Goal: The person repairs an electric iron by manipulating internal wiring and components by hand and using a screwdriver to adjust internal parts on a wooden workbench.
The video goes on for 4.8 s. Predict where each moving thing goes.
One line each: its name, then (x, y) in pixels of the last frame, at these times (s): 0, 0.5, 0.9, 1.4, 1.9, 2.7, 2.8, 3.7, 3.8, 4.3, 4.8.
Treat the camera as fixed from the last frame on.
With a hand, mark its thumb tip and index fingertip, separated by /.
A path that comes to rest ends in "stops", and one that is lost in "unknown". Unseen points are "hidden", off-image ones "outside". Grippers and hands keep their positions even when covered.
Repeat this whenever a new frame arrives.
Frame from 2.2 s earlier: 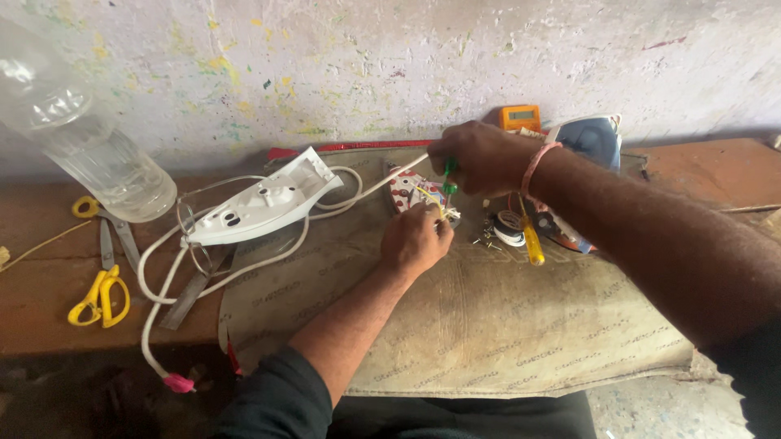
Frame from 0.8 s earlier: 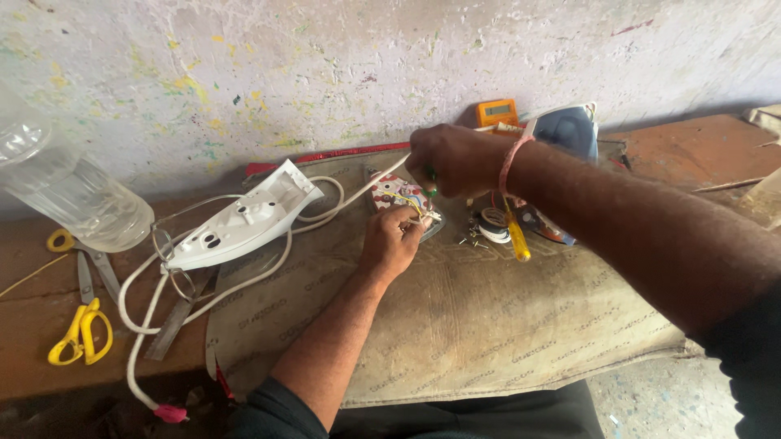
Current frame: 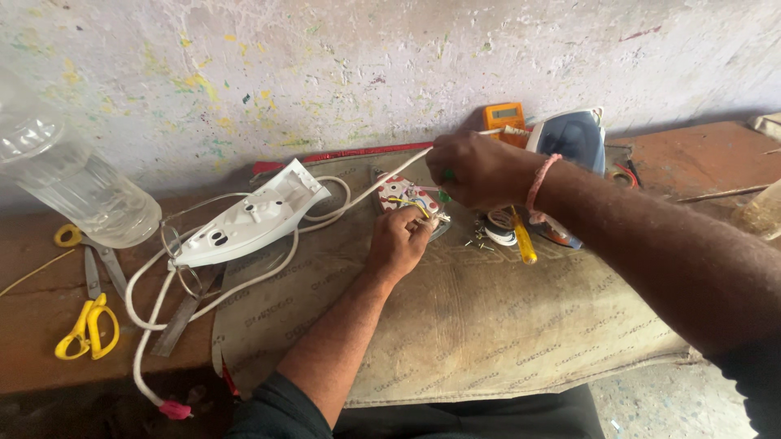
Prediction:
green-handled screwdriver: (443, 195) (439, 194) (446, 191) (448, 203) (466, 208) (475, 204) (488, 200) (472, 203) (461, 210) stops
short yellow wire with terminal component: (409, 204) (409, 203) (413, 203) (411, 204) (416, 204) (412, 204) (412, 205) (398, 229) (399, 227) (398, 231) (401, 238)
left hand: (432, 219)/(427, 220) (432, 221)/(426, 218) (432, 216)/(427, 218) (431, 218)/(429, 219) (434, 219)/(429, 218) (428, 216)/(425, 220) (427, 217)/(423, 222) (390, 219)/(393, 224) (391, 219)/(394, 223) (411, 241)/(415, 235) (427, 251)/(426, 249)
right hand: (434, 181)/(440, 180) (441, 185)/(435, 190) (435, 192)/(438, 194) (459, 195)/(468, 196) (467, 208)/(462, 200) (485, 187)/(492, 191) (505, 187)/(511, 183) (467, 237)/(468, 226) (456, 240)/(457, 230) (434, 256)/(435, 251) (441, 258)/(439, 245)

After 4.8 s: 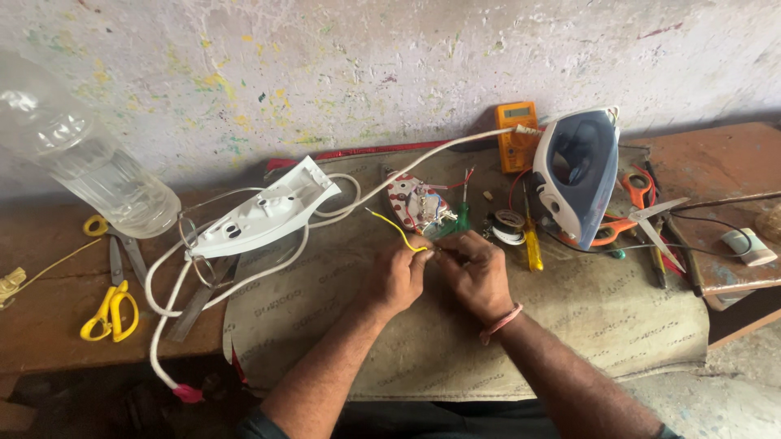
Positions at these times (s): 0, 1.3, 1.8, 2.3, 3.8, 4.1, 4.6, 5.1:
short yellow wire with terminal component: (402, 235) (403, 236) (382, 230) (397, 264) (425, 310) (429, 303) (417, 302) (403, 294)
left hand: (427, 249)/(426, 247) (423, 252)/(424, 243) (410, 238)/(412, 236) (417, 254)/(425, 241) (433, 267)/(442, 272) (422, 258)/(439, 261) (435, 255)/(438, 252) (415, 250)/(418, 247)
right hand: (441, 256)/(439, 243) (437, 256)/(434, 250) (480, 244)/(479, 238) (432, 250)/(429, 251) (442, 252)/(441, 242) (450, 242)/(448, 235) (446, 252)/(447, 246) (582, 212)/(565, 220)

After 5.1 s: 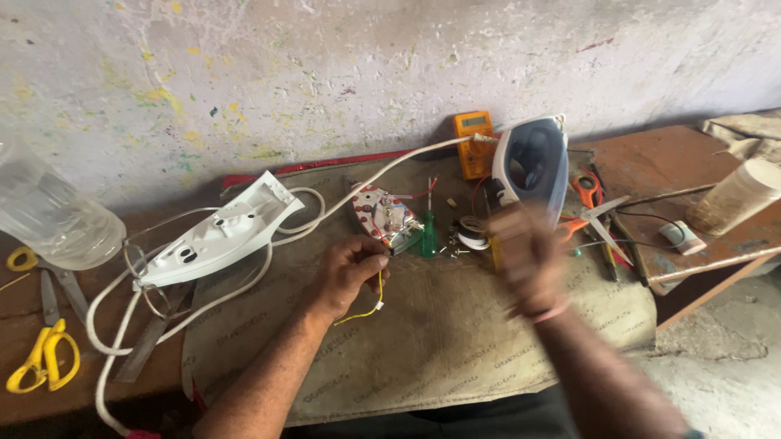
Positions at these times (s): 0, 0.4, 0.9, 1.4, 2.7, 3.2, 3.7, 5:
dark piece of sandpaper: hidden hidden (643, 119) (394, 267) (385, 271) (384, 267) stops
left hand: (385, 261)/(388, 258) (371, 251)/(379, 247) (372, 255)/(376, 253) (376, 258)/(385, 252) stops
right hand: (542, 214)/(527, 223) (562, 180)/(578, 177) (645, 137)/(636, 131) (402, 255)/(400, 253) (384, 251)/(388, 248) (385, 242)/(392, 238) (382, 243)/(389, 241) (383, 237)/(388, 235)

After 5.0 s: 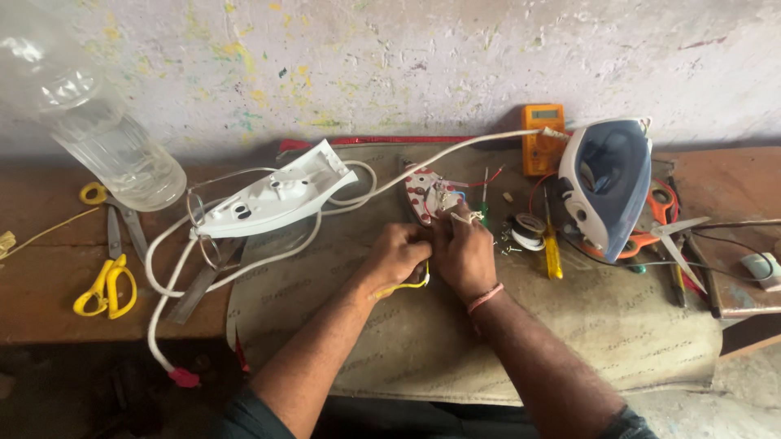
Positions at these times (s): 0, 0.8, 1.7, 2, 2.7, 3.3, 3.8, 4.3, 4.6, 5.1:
short yellow wire with terminal component: (423, 282) (419, 276) (420, 279) (422, 282) (421, 275) (417, 275) (413, 256) (436, 181) (449, 143) (441, 148)
dark piece of sandpaper: (436, 248) (435, 245) (430, 246) (432, 247) (432, 243) (431, 244) (445, 238) (489, 177) (466, 140) (457, 143)
left hand: (430, 245)/(440, 246) (425, 243)/(435, 241) (425, 244)/(434, 243) (428, 242)/(436, 244) (426, 243)/(432, 245) (423, 241)/(432, 240) (415, 210)/(420, 206) (446, 162)/(446, 159) (439, 132)/(449, 125) (436, 137)/(441, 135)
right hand: (441, 221)/(447, 220) (438, 227)/(444, 224) (435, 222)/(439, 216) (435, 222)/(441, 217) (436, 219)/(445, 219) (434, 216)/(440, 217) (442, 226)/(447, 228) (490, 161)/(496, 168) (466, 115)/(466, 124) (457, 117)/(454, 123)

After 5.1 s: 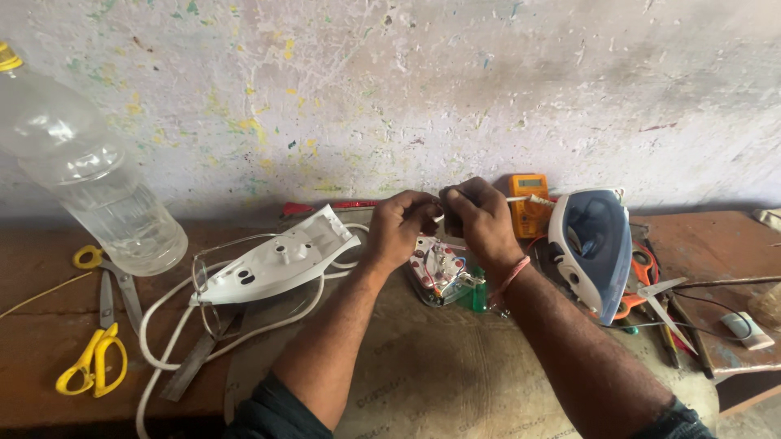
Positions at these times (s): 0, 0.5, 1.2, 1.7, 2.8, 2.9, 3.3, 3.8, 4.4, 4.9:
dark piece of sandpaper: (451, 216) (440, 219) (438, 224) (431, 223) (464, 214) (455, 222) (433, 213) stops
left hand: (432, 210)/(437, 208) (432, 222)/(444, 209) (434, 223)/(446, 221) (431, 222)/(442, 221) (426, 218)/(434, 212) stops
right hand: (451, 193)/(448, 198) (441, 198)/(449, 199) (438, 201)/(447, 202) (435, 193)/(447, 197) (467, 188)/(468, 191) (454, 200)/(455, 201) (431, 194)/(443, 197) (431, 191)/(443, 195) (438, 185)/(448, 192) (440, 187)/(450, 195)

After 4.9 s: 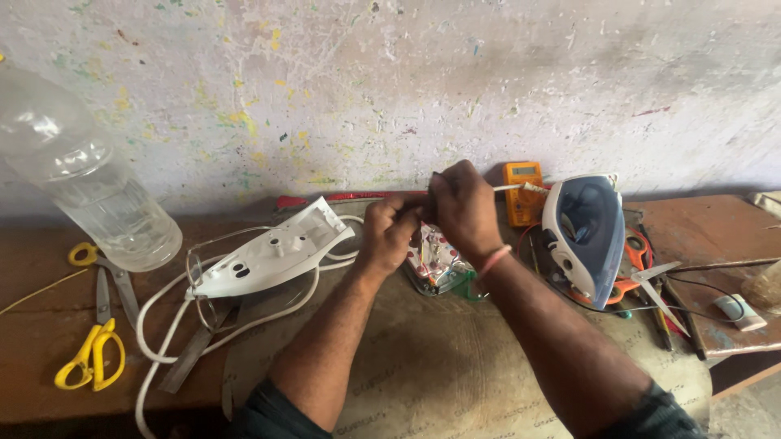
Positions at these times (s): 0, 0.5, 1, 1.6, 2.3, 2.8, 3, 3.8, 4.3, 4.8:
short yellow wire with terminal component: hidden hidden (428, 219) (416, 238) (418, 247) stops
dark piece of sandpaper: (431, 205) (432, 209) (467, 198) (442, 218) (433, 217) (433, 213) (426, 213) (437, 216) (427, 218) (428, 216)
right hand: (434, 177)/(445, 184) (438, 178)/(445, 184) (472, 166)/(468, 176) (442, 204)/(443, 200) (432, 197)/(437, 196) (441, 188)/(445, 188) (425, 191)/(434, 191) (441, 190)/(449, 192) (433, 198)/(441, 198) (432, 196)/(441, 199)

